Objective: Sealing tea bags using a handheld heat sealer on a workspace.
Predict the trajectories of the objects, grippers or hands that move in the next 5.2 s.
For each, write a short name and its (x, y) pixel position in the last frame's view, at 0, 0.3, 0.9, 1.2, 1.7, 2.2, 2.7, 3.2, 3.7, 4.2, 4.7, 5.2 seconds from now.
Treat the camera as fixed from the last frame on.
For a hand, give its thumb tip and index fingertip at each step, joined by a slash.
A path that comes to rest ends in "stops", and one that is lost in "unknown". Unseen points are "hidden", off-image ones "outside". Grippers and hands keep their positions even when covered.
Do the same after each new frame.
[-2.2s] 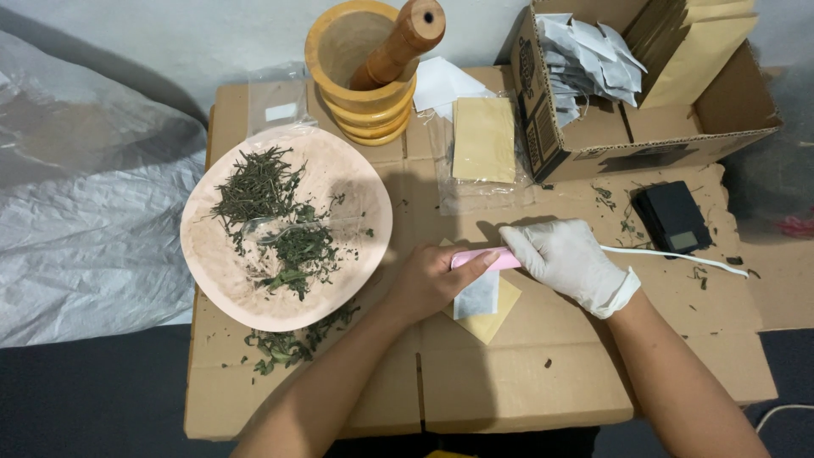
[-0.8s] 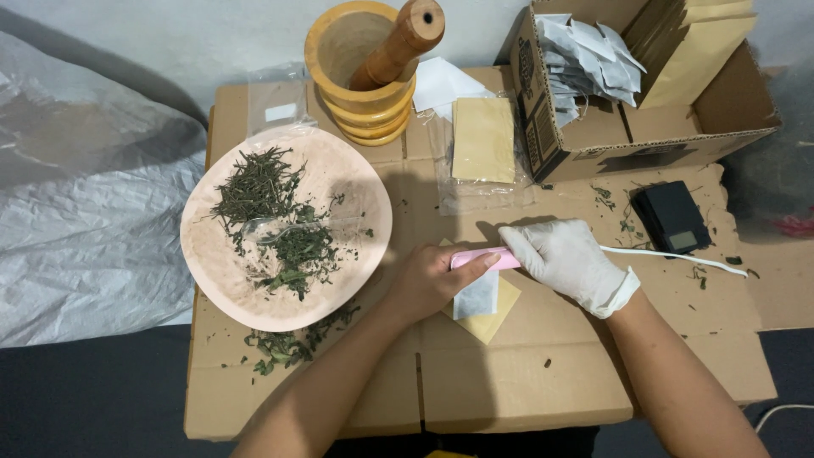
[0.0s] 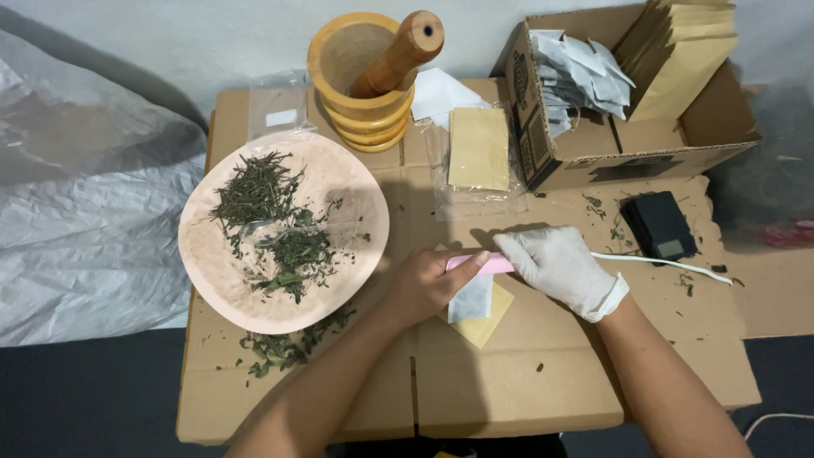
white tea bag: (471, 296) (470, 299) (470, 301) (471, 298) (470, 303) (472, 303) (473, 300) (473, 304) (470, 307) (467, 305) (466, 289) (467, 277)
left hand: (491, 252)/(455, 292) (482, 257)/(449, 297) (484, 253)/(467, 291) (493, 249)/(473, 286) (482, 258)/(460, 290) (495, 254)/(462, 292) (499, 256)/(484, 285) (487, 256)/(469, 290) (489, 263)/(461, 295) (490, 267)/(456, 297) (494, 262)/(482, 271) (481, 279)/(481, 266)
right hand: (504, 242)/(524, 262) (491, 254)/(510, 265) (484, 283)/(483, 259) (486, 275)/(490, 260) (476, 283)/(484, 262) (477, 280)/(493, 267) (480, 279)/(488, 260) (480, 281)/(488, 266) (483, 284)/(484, 269) (475, 284)/(480, 268) (477, 267)/(487, 257) (484, 253)/(494, 251)

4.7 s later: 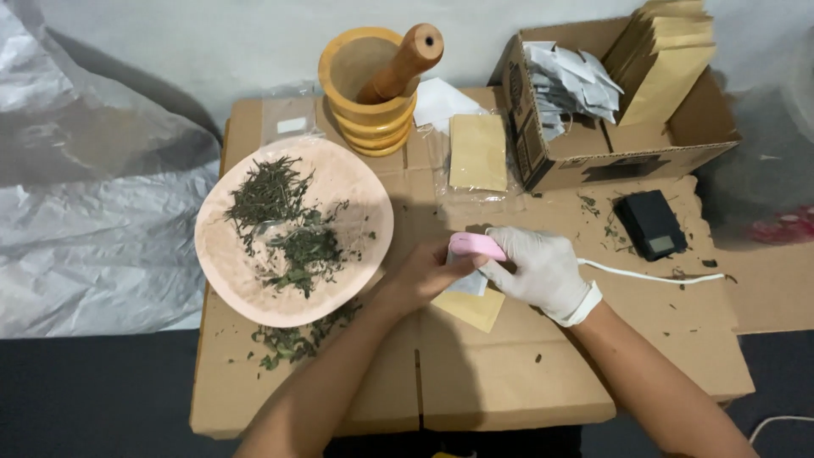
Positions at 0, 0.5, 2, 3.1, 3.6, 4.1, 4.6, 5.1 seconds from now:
left hand: (493, 250)/(482, 260) (481, 270)/(482, 258) (471, 256)/(477, 258) (468, 265)/(476, 266) (462, 273)/(465, 275) (467, 268)/(476, 277) (465, 261)/(473, 274) (463, 256)/(457, 278)

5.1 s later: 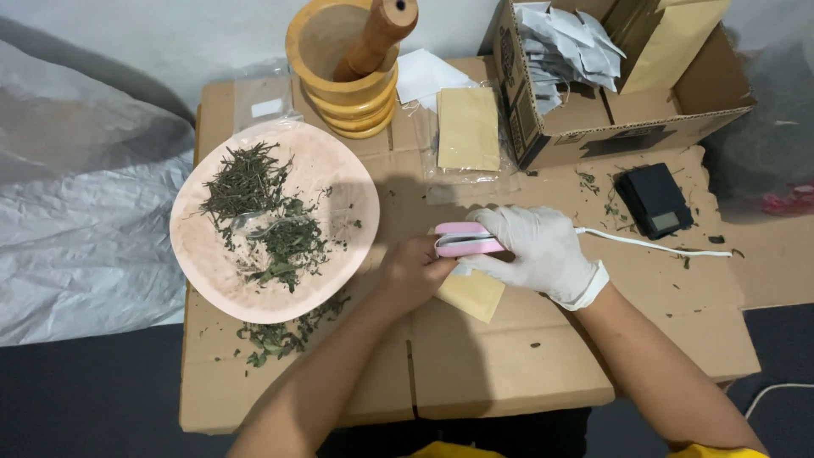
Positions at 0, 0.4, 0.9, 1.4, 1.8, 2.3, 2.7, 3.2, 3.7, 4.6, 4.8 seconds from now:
left hand: (455, 245)/(450, 268) (463, 251)/(455, 269) (456, 250)/(443, 274) (451, 250)/(445, 270) (459, 251)/(455, 269) (455, 252)/(454, 268) (451, 258)/(449, 273) (464, 243)/(467, 267) (457, 260)/(464, 253) (461, 257)/(467, 277) (455, 251)/(460, 272)
right hand: (460, 257)/(476, 226) (461, 254)/(478, 225) (466, 245)/(477, 221) (459, 258)/(473, 227) (459, 256)/(477, 225) (456, 257)/(477, 220) (466, 247)/(477, 217) (469, 250)/(473, 208) (460, 272)/(476, 233) (467, 248)/(482, 231) (466, 246)/(483, 230)

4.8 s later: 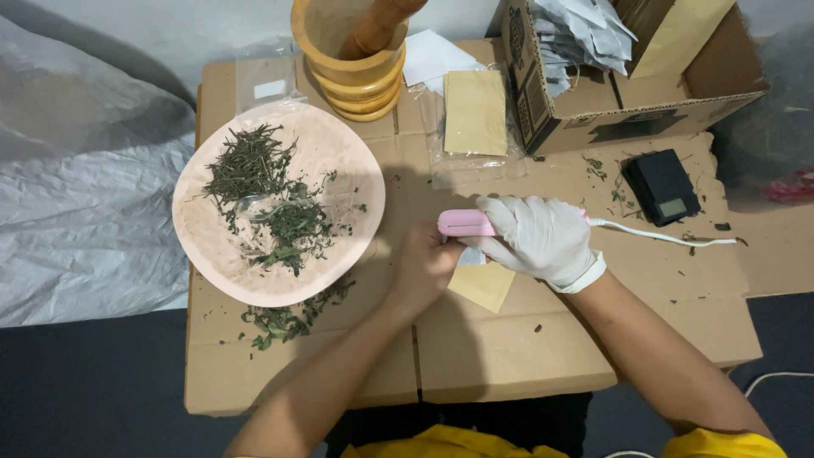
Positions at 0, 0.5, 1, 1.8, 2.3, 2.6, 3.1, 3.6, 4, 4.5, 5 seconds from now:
pink handheld heat sealer: (469, 223) (478, 230) (477, 228) (472, 222) (479, 227) (477, 231) (475, 228) (476, 226) (490, 210) (504, 176) (522, 176)
white tea bag: (471, 256) (473, 236) (476, 256) (473, 253) (471, 251) (476, 262) (475, 262) (474, 260) (462, 223) (478, 202) (488, 187)
left hand: (464, 235)/(469, 256) (466, 232)/(465, 245) (475, 232)/(476, 252) (474, 235)/(477, 249) (463, 240)/(464, 256) (465, 243)/(467, 260) (470, 241)/(477, 257) (456, 242)/(458, 265) (491, 239)/(474, 203) (483, 222)/(473, 209) (448, 192)/(446, 174)
right hand: (475, 230)/(493, 215) (474, 248)/(484, 208) (472, 244)/(489, 208) (476, 239)/(487, 201) (474, 241)/(491, 207) (483, 242)/(494, 210) (482, 235)/(488, 202) (479, 233)/(488, 203) (490, 222)/(503, 206) (502, 192)/(507, 208) (508, 156)/(510, 194)

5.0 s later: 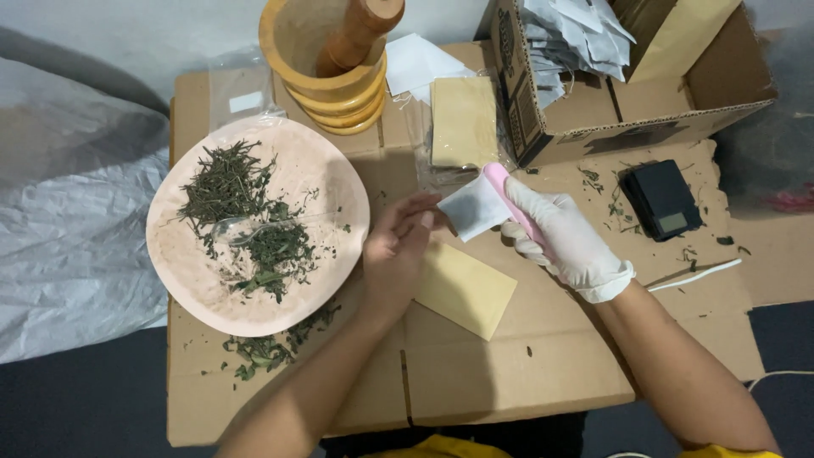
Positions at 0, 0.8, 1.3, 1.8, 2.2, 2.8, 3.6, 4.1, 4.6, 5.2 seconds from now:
left hand: (432, 214)/(431, 193) (440, 226)/(432, 196) stops

